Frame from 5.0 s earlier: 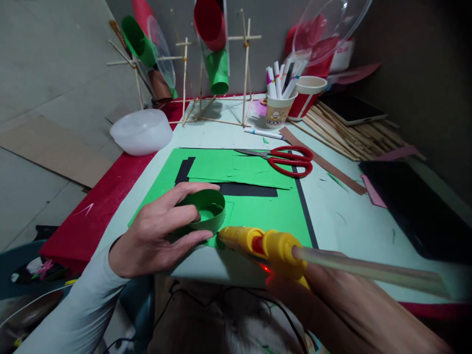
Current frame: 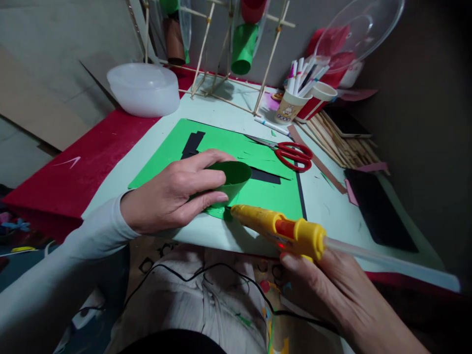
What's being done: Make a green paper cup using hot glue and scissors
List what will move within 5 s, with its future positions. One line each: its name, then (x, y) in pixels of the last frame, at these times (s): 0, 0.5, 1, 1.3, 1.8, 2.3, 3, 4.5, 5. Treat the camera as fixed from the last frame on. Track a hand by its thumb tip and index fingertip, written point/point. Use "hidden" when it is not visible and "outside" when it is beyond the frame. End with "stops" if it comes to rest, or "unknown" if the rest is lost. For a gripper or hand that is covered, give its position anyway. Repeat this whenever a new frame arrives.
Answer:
yellow hot glue gun: hidden (290, 212) (289, 194) (289, 182) (301, 179) (289, 180) (290, 190) (364, 207) (373, 204)
green paper cup with square base: (227, 185) (228, 182) (229, 182) (226, 181) (223, 183) (223, 182) (222, 184) (224, 181) (226, 172)
left hand: (225, 194)/(213, 204) (224, 194)/(214, 204) (226, 193)/(213, 203) (225, 194)/(219, 201) (220, 196)/(223, 193) (217, 194)/(225, 191) (217, 195)/(224, 192) (217, 194)/(223, 187) (204, 182)/(222, 191)

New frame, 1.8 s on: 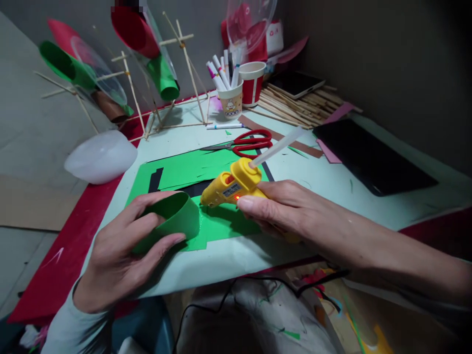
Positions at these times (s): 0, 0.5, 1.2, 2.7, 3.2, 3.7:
yellow hot glue gun: (232, 185) (231, 187) (233, 198) (301, 188) (308, 181) (300, 184)
green paper cup with square base: (173, 220) (174, 218) (174, 220) (164, 222) (153, 218) (157, 224)
left hand: (178, 233)/(173, 231) (176, 232)/(175, 229) (176, 232)/(173, 230) (163, 238)/(163, 230) (134, 239)/(150, 241) (109, 220)/(135, 234)
right hand: (234, 196)/(266, 225) (238, 205)/(245, 226) (233, 211)/(250, 241) (313, 198)/(293, 231) (324, 196)/(303, 227) (319, 198)/(300, 227)

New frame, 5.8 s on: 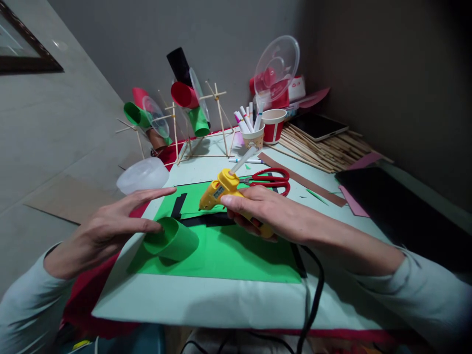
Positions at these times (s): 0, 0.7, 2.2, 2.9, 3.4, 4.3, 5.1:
yellow hot glue gun: (223, 190) (224, 191) (225, 193) (223, 193) (222, 195) (222, 204) (222, 208)
green paper cup with square base: hidden (167, 241) (181, 213) (186, 212) (184, 213) (180, 215) (182, 216)
right hand: (218, 197)/(237, 223) (219, 198)/(243, 223) (221, 201)/(243, 225) (220, 201)/(243, 225) (220, 204)/(243, 226) (220, 213)/(249, 232) (220, 219)/(249, 238)

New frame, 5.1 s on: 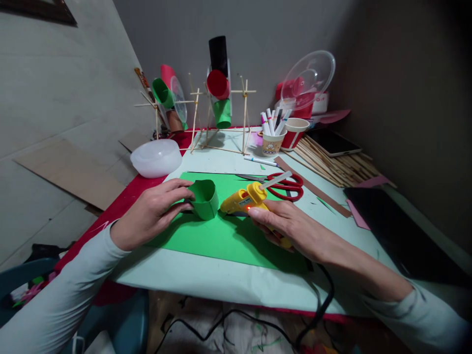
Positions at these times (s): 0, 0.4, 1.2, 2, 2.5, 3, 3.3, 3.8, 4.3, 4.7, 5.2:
yellow hot glue gun: (249, 199) (246, 203) (248, 186) (247, 191) (245, 199) (251, 194) (250, 191) (249, 193) (246, 198) (243, 204) (263, 189)
left hand: (190, 204)/(194, 201) (191, 205)/(194, 201) (196, 203)/(195, 208) (198, 203)/(198, 204) (202, 204)/(200, 201) (186, 199)/(199, 196) (188, 200)/(198, 202) (194, 202)/(199, 204) (195, 202)/(200, 203) (196, 203)/(200, 202) (197, 203)/(202, 194)
right hand: (247, 208)/(270, 229) (244, 212)/(272, 235) (246, 194)/(261, 215) (245, 199)/(263, 220) (243, 208)/(267, 231) (250, 203)/(269, 226) (247, 199)/(262, 219) (247, 201)/(265, 222) (244, 206)/(267, 228) (242, 214)/(268, 237) (259, 198)/(276, 223)

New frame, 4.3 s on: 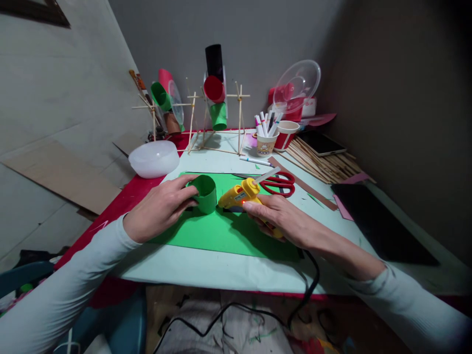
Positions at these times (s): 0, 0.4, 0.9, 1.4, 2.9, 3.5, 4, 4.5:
yellow hot glue gun: (243, 194) (240, 199) (258, 185) (253, 187) (249, 198) (246, 203) (265, 190) (255, 183)
right hand: (241, 201)/(262, 221) (239, 208)/(262, 229) (254, 194)/(270, 216) (251, 195)/(265, 215) (246, 205)/(268, 227) (246, 212)/(271, 237) (263, 198)/(279, 219) (252, 190)/(265, 218)

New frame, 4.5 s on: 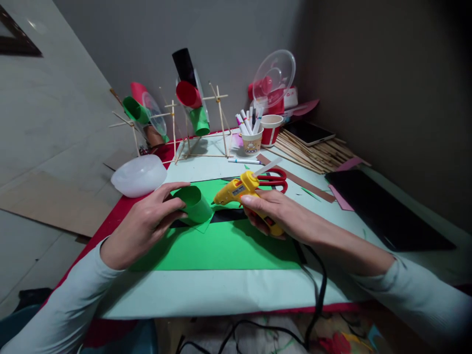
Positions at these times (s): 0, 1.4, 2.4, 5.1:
yellow hot glue gun: (241, 188) (236, 193) (234, 206) hidden
left hand: (183, 211)/(188, 213) (181, 211)/(189, 213) (184, 212)/(188, 213) (160, 226)/(159, 193)
right hand: (239, 196)/(257, 225) (233, 201)/(254, 220) (231, 215)/(261, 239) unknown

